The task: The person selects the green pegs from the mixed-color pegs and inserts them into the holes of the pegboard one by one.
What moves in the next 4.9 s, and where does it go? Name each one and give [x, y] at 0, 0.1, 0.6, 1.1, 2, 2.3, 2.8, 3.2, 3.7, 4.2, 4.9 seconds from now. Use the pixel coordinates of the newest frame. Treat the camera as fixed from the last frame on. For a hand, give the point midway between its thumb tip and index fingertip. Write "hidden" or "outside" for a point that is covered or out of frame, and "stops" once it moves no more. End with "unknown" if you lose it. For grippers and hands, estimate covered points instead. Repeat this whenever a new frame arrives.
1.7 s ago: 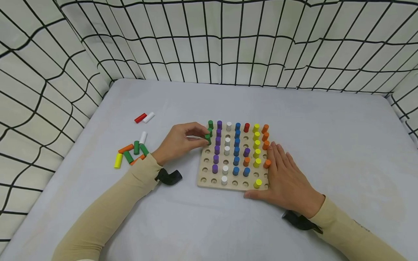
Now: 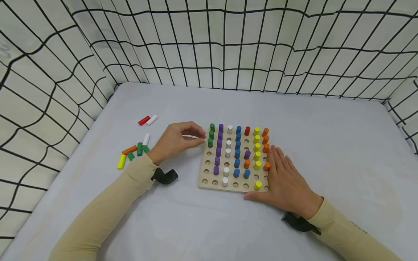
green peg: [146, 149] [146, 149] [146, 149] [146, 149] [146, 149] [146, 149] [152, 150] [155, 149] [160, 148] [164, 147] [177, 146]
left hand: [197, 139] [195, 139] [184, 134] [167, 129] [148, 146] [145, 147] [147, 149] [150, 150] [155, 150] [158, 149] [167, 147]

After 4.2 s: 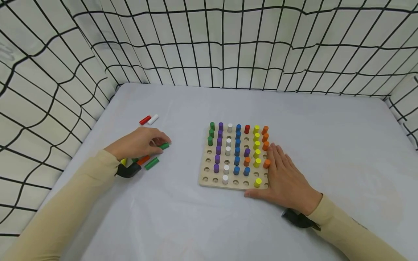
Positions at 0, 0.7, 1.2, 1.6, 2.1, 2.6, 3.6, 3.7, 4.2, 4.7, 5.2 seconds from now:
green peg: [164, 146] [175, 144] [181, 139] [185, 135] [191, 131] [197, 134] [207, 144] [208, 146] [208, 148] stops
left hand: [159, 148] [168, 145] [173, 142] [178, 138] [184, 133] [190, 136] [200, 146] stops

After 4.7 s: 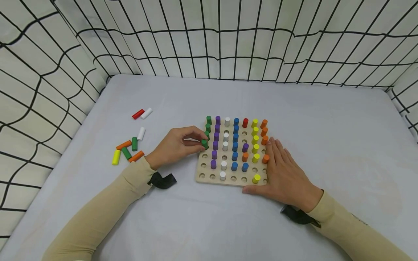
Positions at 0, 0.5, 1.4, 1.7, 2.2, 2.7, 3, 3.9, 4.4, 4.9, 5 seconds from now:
green peg: [147, 161] [147, 161] [147, 161] [147, 161] [147, 161] [147, 161] [146, 161] [151, 160] [157, 159] stops
left hand: [197, 145] [197, 145] [179, 138] [168, 137] [155, 145] [146, 154] [144, 155] [147, 161] [153, 161] stops

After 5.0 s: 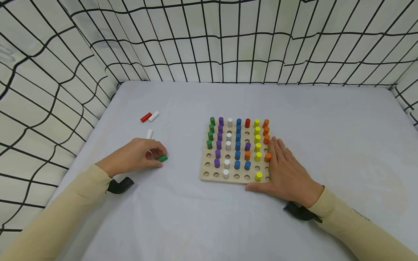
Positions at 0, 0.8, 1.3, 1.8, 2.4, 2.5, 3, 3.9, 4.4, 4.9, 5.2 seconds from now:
green peg: [162, 158] [178, 151] [190, 141] [195, 139] [201, 144] [202, 145] [204, 149] [208, 152] stops
left hand: [157, 162] [172, 152] [183, 144] [188, 141] [195, 146] [195, 146] [197, 151] stops

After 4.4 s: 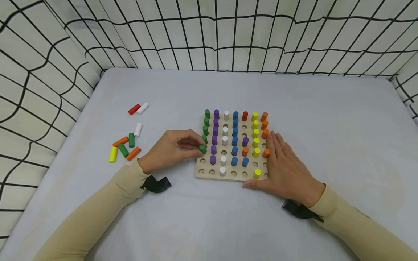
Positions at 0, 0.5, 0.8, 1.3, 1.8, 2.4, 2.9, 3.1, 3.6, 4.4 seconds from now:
left hand: [195, 151] [194, 151] [193, 150] [186, 144] [159, 135] [134, 135] [125, 135] [125, 136] [126, 137] [132, 140]

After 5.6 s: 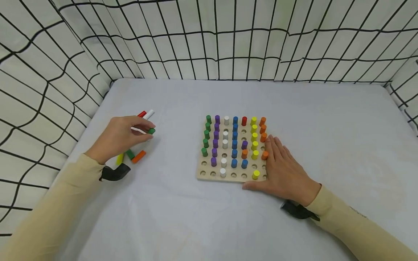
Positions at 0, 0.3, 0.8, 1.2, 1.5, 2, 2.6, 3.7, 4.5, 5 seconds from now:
green peg: [150, 131] [158, 131] [173, 133] [182, 134] [187, 136] [192, 141] [195, 146] [200, 154] [203, 158] [202, 160]
left hand: [146, 134] [153, 134] [168, 136] [176, 137] [182, 139] [186, 144] [188, 149] [194, 156] [196, 161] [195, 160]

